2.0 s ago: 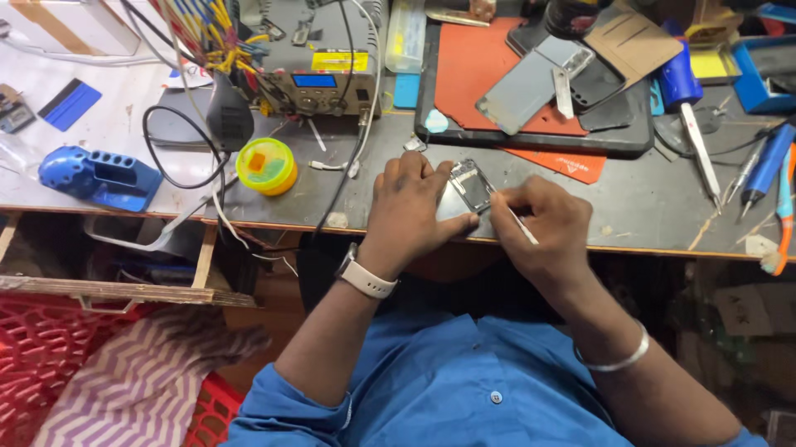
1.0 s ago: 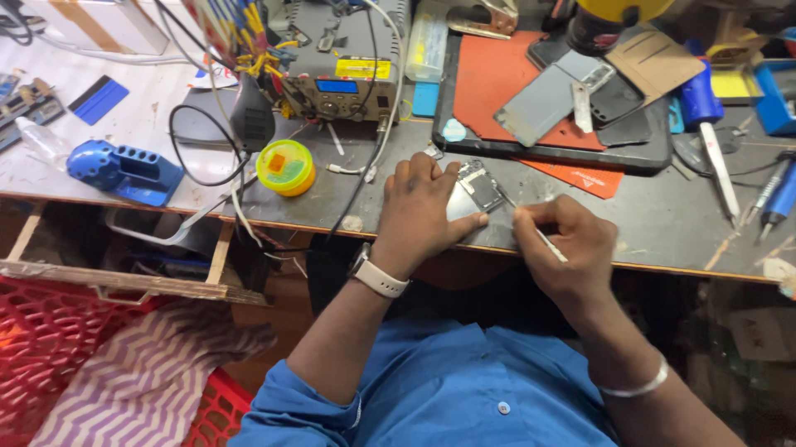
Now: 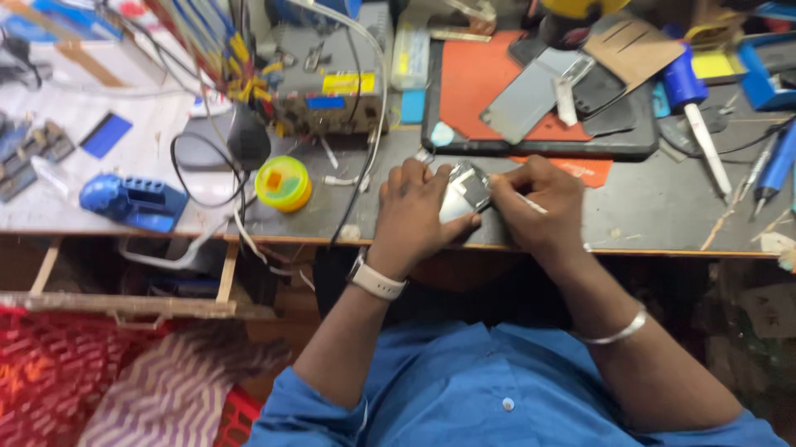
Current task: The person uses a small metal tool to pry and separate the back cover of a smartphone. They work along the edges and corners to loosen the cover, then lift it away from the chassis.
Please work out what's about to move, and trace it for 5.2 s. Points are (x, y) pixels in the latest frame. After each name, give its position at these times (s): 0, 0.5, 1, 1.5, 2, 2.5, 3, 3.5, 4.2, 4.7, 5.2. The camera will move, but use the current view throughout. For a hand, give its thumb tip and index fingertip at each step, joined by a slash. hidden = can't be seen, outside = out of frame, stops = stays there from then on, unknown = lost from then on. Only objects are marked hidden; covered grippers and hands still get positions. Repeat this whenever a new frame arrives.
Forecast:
thin metal pry tool: (516, 196) (516, 198) (510, 199) (535, 217) (530, 184) (529, 173) (561, 191) (562, 230) (559, 229) (562, 233) (553, 226)
left hand: (477, 225)/(447, 170) (478, 227)/(453, 170) (480, 229)/(457, 169) (481, 232)/(458, 171) (479, 235)/(458, 172) (474, 230)/(449, 172) (456, 236)/(469, 181) (497, 246)/(399, 170) (497, 240)/(407, 164) stops
right hand: (495, 181)/(505, 192) (499, 184)/(508, 193) (499, 184)/(510, 194) (513, 200)/(524, 207) (512, 180)/(524, 188) (517, 167)/(525, 171) (536, 190)/(533, 180) (546, 230)/(547, 220) (540, 225)/(544, 218) (543, 226)/(552, 223) (533, 220)/(538, 216)

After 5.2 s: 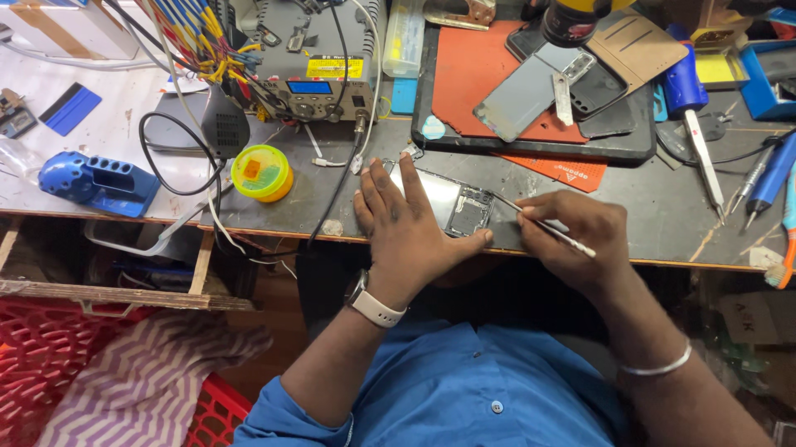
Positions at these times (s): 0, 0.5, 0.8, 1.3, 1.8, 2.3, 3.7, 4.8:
opened phone chassis with exposed internals: (438, 202) (437, 202) (434, 197) (430, 198) (430, 192) (428, 186) hidden hidden
thin metal pry tool: (544, 225) (531, 219) (535, 216) (525, 216) (510, 206) (502, 189) (517, 199) hidden
left hand: (485, 236)/(396, 156) (484, 234)/(396, 155) (479, 233)/(392, 152) (473, 231)/(394, 153) (469, 224)/(398, 142) (469, 218)/(400, 137) unknown
right hand: (523, 218)/(529, 213) (506, 217)/(511, 209) (510, 213)/(515, 204) (500, 211)/(506, 206) (490, 203)/(495, 198) (478, 189)/(484, 188) (492, 191)/(485, 183) unknown

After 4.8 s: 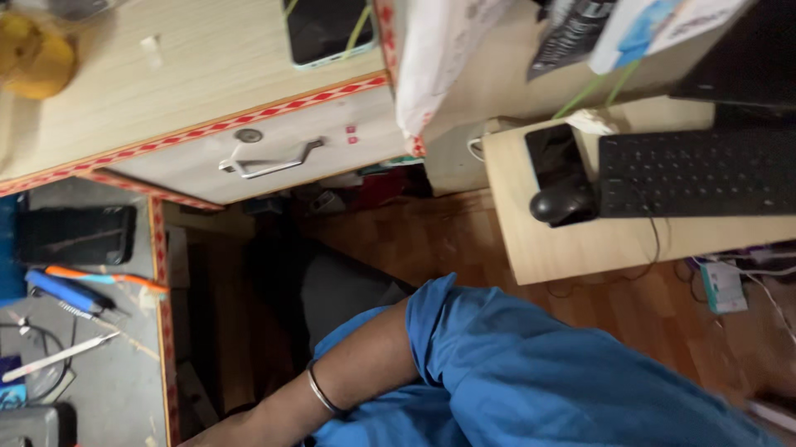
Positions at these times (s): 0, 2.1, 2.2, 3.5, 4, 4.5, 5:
thin metal pry tool: hidden (512, 205) (441, 254) (104, 336) (107, 337) (105, 356) (142, 439)
blue smartphone: (557, 164) (471, 206) (402, 273) (67, 369) (74, 370) (61, 397) outside

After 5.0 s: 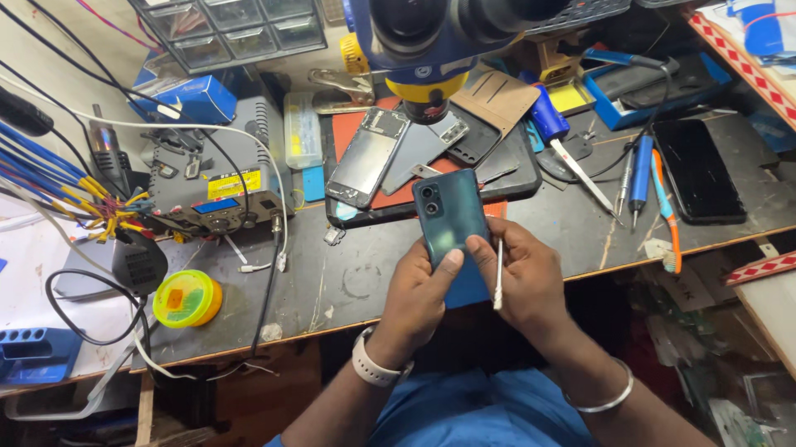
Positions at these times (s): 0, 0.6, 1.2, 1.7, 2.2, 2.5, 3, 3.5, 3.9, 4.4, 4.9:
thin metal pry tool: (500, 263) (484, 256) (478, 260) (488, 256) (567, 234) (532, 236) (531, 237) (526, 243) (525, 233) (519, 229) (571, 190)
blue smartphone: (455, 236) (435, 233) (433, 233) (427, 235) (431, 245) (428, 249) (428, 248) (428, 250) (425, 252) (425, 252) (408, 243)
left hand: (458, 251)/(468, 234) (432, 250)/(448, 232) (433, 253)/(445, 233) (429, 249)/(442, 231) (433, 243)/(433, 227) (425, 247)/(430, 227) (424, 247)/(427, 226) (426, 249)/(426, 230) (423, 250)/(427, 227) (422, 250)/(428, 230) (396, 238)/(414, 242)
right hand: (473, 243)/(473, 228) (452, 270)/(469, 237) (440, 271)/(468, 234) (455, 259)/(479, 228) (517, 229)/(524, 221) (488, 232)/(493, 226) (485, 232)/(491, 226) (478, 240)/(486, 237) (484, 230)/(491, 227) (486, 228)/(488, 224) (519, 208)/(535, 183)

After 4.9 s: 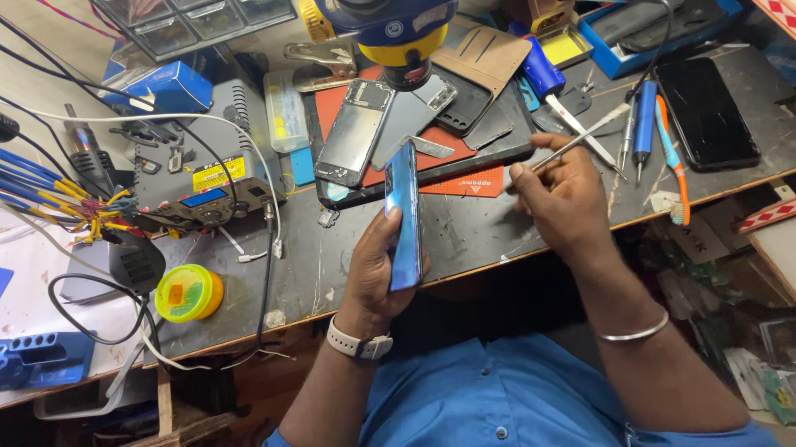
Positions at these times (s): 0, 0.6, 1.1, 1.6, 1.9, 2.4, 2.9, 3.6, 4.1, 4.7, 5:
thin metal pry tool: (570, 145) (551, 147) stops
blue smartphone: (403, 216) (418, 218) (416, 218) (418, 220) (420, 220) (459, 204) (466, 207) (460, 215) (462, 208) (473, 188) (468, 187)
left hand: (391, 212)/(409, 215) (414, 214)/(417, 196) (412, 215)/(413, 197) (417, 218)/(416, 196) (420, 221)/(416, 198) (462, 248)/(434, 191) (496, 265)/(464, 200) (458, 249)/(423, 197) (448, 238)/(424, 185) (445, 259)/(434, 232) (407, 270)/(400, 252)
right hand: (517, 170)/(532, 142) (445, 228)/(443, 200) (446, 226)/(439, 202) (448, 230)/(437, 192) (451, 232)/(442, 194) (470, 198)/(441, 213) (488, 191)/(453, 211) (481, 187)/(455, 203) (480, 180)/(457, 186) (467, 179)/(467, 186) (460, 182)/(461, 180)

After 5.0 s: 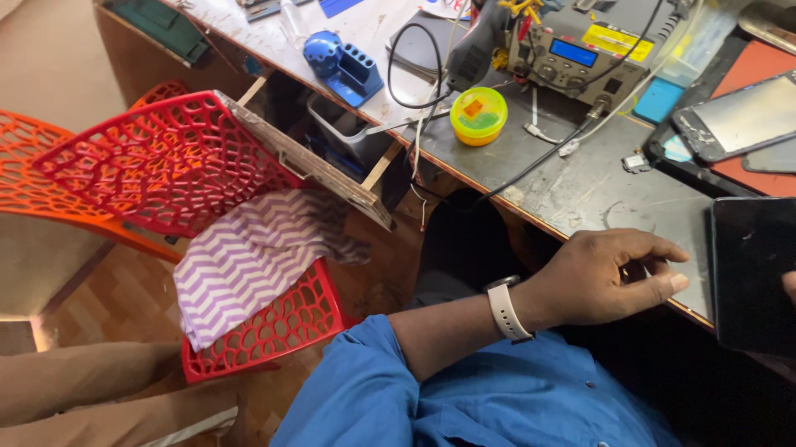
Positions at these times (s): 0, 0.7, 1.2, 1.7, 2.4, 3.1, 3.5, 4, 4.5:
blue smartphone: (759, 276) (792, 280) (706, 263) (709, 266) (706, 268) (702, 263) stops
left hand: (678, 287)/(676, 265) (715, 296)/(714, 246) (719, 227)/(746, 246) (768, 231)/(727, 288) (781, 226)/(713, 289) (783, 219)/(740, 291) (795, 220)/(731, 286) outside/(718, 285) outside/(716, 280)
right hand: (765, 264)/(754, 262) outside (767, 290)/outside (756, 272)/outside (746, 281)/outside (736, 279)/outside (743, 271)/outside (746, 266)/outside (742, 275)/outside

